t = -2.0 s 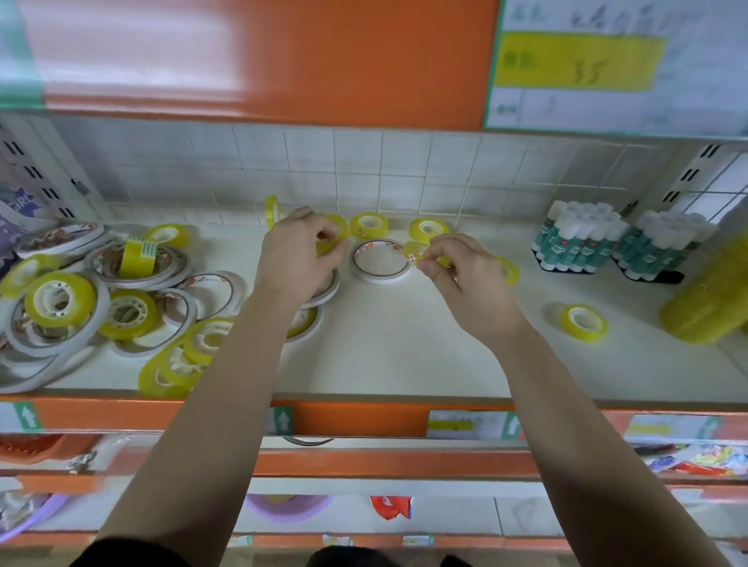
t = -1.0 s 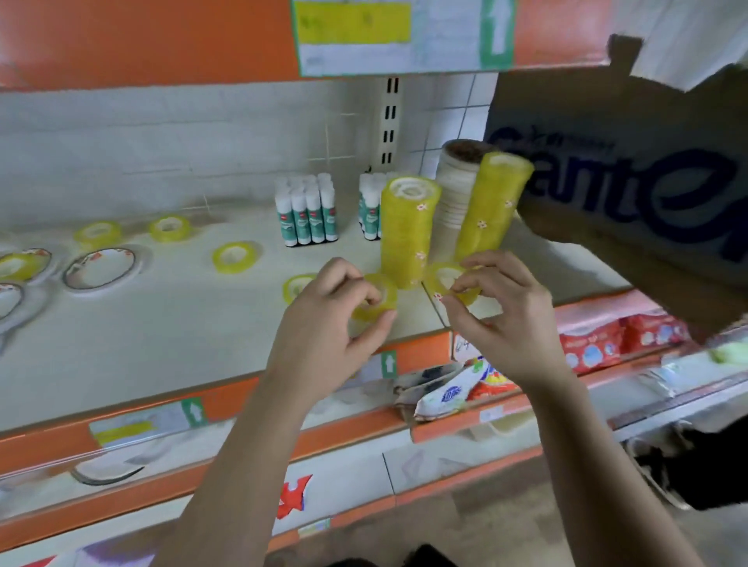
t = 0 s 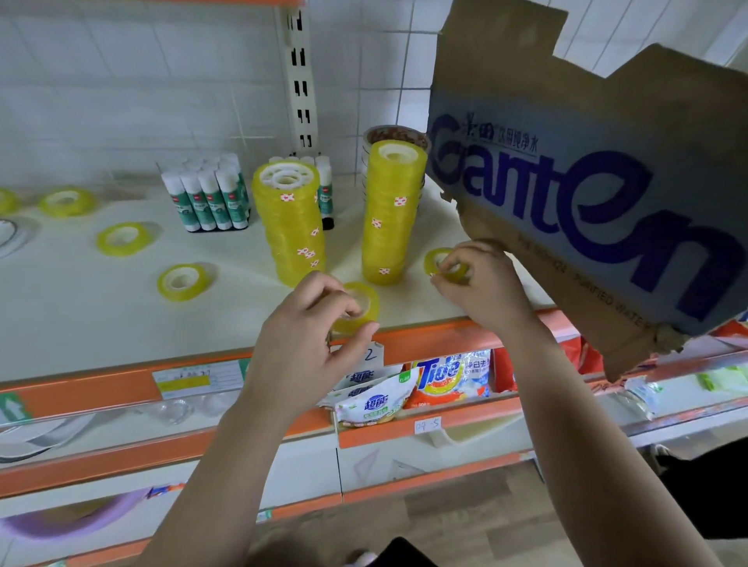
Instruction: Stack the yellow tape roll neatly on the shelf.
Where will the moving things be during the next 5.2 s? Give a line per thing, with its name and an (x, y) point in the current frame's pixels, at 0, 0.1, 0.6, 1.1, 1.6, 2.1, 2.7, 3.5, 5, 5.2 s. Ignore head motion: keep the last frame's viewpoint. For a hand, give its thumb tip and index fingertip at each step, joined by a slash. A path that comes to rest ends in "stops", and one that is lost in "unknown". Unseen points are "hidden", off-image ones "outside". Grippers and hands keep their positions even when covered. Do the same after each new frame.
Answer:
small yellow tape roll: (354, 307) (359, 306) (370, 305) (458, 267) (455, 259) (449, 258) (452, 260) (486, 227) (353, 124) (405, 135)
left hand: (374, 319)/(355, 314) (378, 320)/(360, 314) (387, 319)/(369, 315) (468, 285)/(451, 278) (454, 270)/(446, 255) (453, 270)/(445, 256) (454, 267)/(445, 250) (485, 256)/(474, 233) (361, 148)/(350, 136) (414, 155)/(402, 145)
right hand: (434, 280)/(443, 273) (436, 280)/(443, 272) (438, 280)/(441, 269) (494, 280)/(488, 272) (501, 317)/(490, 307) (516, 321)/(506, 314) (508, 315)/(497, 311) (492, 306)/(480, 301) (414, 313)/(407, 319) (423, 309)/(416, 316)

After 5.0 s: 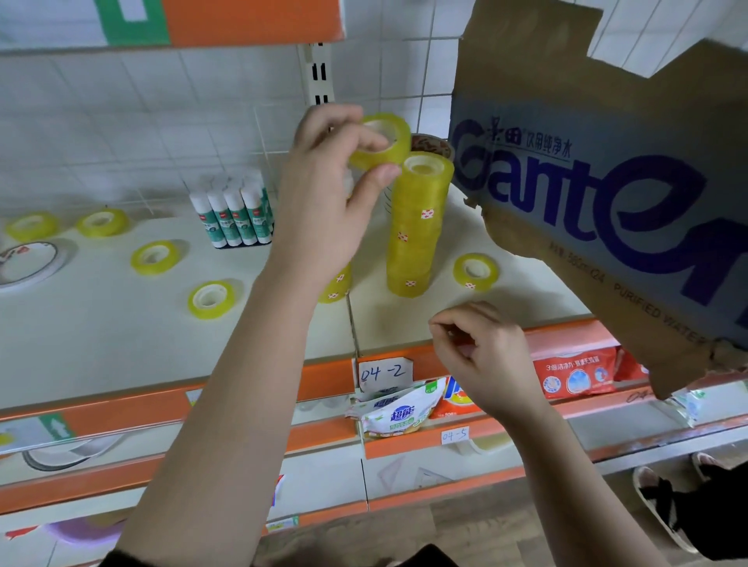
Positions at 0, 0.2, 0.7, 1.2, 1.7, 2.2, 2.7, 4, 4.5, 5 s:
small yellow tape roll: (380, 140) (430, 148) (423, 159) (422, 161) (419, 159) (418, 159) (417, 171) stops
thin white tape ring: hidden hidden hidden hidden hidden hidden hidden outside outside (41, 254)
left hand: (388, 163)/(376, 152) (442, 168)/(429, 158) (442, 169)/(431, 162) (453, 171)/(429, 163) (451, 163)/(425, 157) (442, 166)/(420, 154) (360, 178)/(350, 168) outside outside (12, 281)/(25, 271)
right hand: (444, 328)/(437, 334) (452, 324)/(445, 330) (459, 314)/(453, 319) (459, 314)/(454, 317) (459, 314)/(453, 317) (458, 315)/(453, 317) (417, 288)/(410, 289) outside outside (46, 278)/(68, 278)

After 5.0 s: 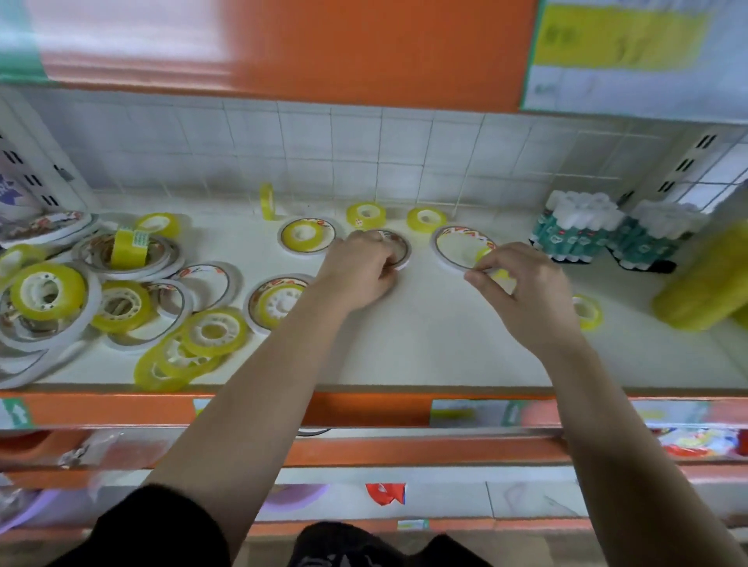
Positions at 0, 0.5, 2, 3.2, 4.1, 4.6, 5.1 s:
thin white tape ring: (464, 249) (479, 268) outside outside outside stops
thin white tape ring: (383, 249) (384, 246) outside outside outside outside outside
left hand: (392, 265)/(388, 257) (379, 267)/(379, 263) outside outside outside outside outside
right hand: (471, 272)/(479, 274) (488, 291)/(490, 291) outside outside outside outside outside

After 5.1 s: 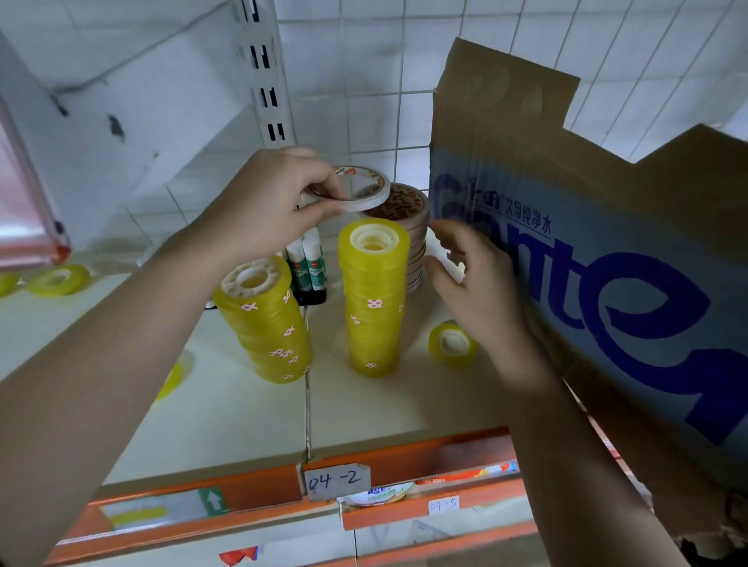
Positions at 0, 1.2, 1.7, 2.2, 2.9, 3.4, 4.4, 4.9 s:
thin white tape ring: (349, 188) (396, 199) (394, 203) (395, 203) (395, 204) (392, 203) (410, 192) (420, 187)
left hand: (343, 206)/(340, 198) (380, 219)/(382, 207) (377, 222)/(379, 208) (382, 223)/(382, 213) (388, 220)/(381, 215) (383, 210)/(385, 193) (114, 279)/(141, 261) outside
right hand: (430, 255)/(434, 227) (432, 290)/(427, 278) (429, 292)/(424, 283) (433, 290)/(426, 283) (432, 289)/(426, 285) (433, 278)/(427, 266) (284, 272)/(281, 249) outside

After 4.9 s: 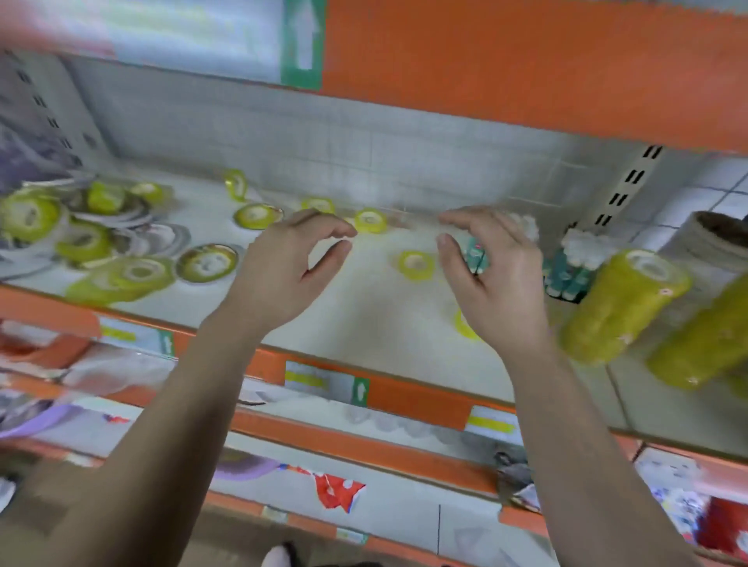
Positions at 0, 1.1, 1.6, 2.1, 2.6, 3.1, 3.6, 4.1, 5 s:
thin white tape ring: (258, 216) (252, 215) (253, 200) (268, 226) (274, 242) (303, 239) (504, 208) outside outside
thin white tape ring: (209, 264) (209, 264) (209, 264) (213, 267) (219, 268) (234, 242) (395, 219) (649, 230) (702, 200)
left hand: (346, 240)/(352, 232) (170, 251)/(182, 252) (185, 267)/(189, 272) (198, 286)/(193, 281) (201, 289)/(196, 286) (216, 260)/(216, 262) (387, 245)/(376, 244) (686, 261)/(661, 259) (737, 223)/(743, 223)
right hand: (448, 234)/(445, 220) (255, 236)/(262, 234) (255, 218)/(262, 221) (271, 246)/(278, 249) (277, 263)/(285, 263) (307, 264)/(314, 266) (508, 239)/(514, 238) outside outside

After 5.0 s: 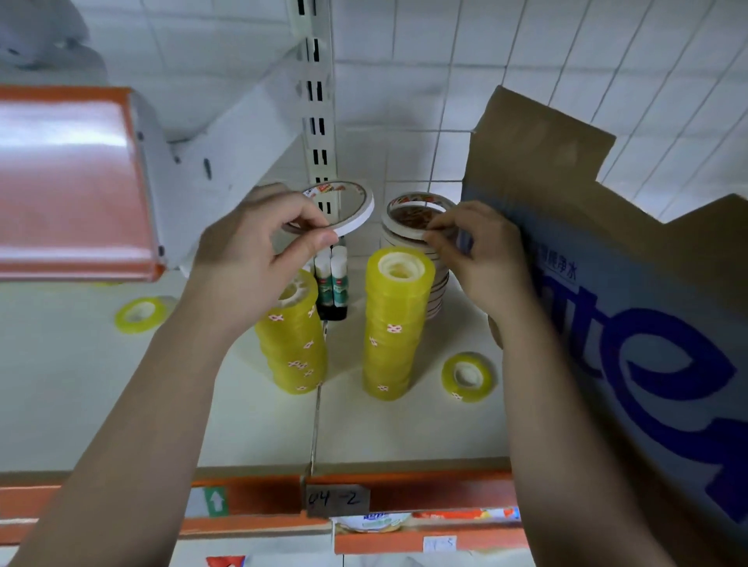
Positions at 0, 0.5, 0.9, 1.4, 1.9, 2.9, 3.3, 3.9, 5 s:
thin white tape ring: (331, 207) (339, 202) (340, 202) (393, 187) (433, 214) (423, 214) (422, 215) (418, 218) (228, 279)
left hand: (331, 231)/(328, 232) (336, 225)/(333, 225) (338, 225)/(332, 225) (389, 207)/(380, 204) (434, 232)/(424, 228) (415, 239)/(412, 226) (415, 238)/(412, 227) (407, 215)/(414, 199) outside/(1, 376)
right hand: (430, 233)/(431, 231) (423, 244)/(429, 235) (424, 246)/(430, 236) (454, 261)/(455, 238) (451, 318)/(444, 304) (450, 330)/(442, 317) (448, 340)/(435, 325) (450, 320)/(444, 308) (84, 344)/(80, 322)

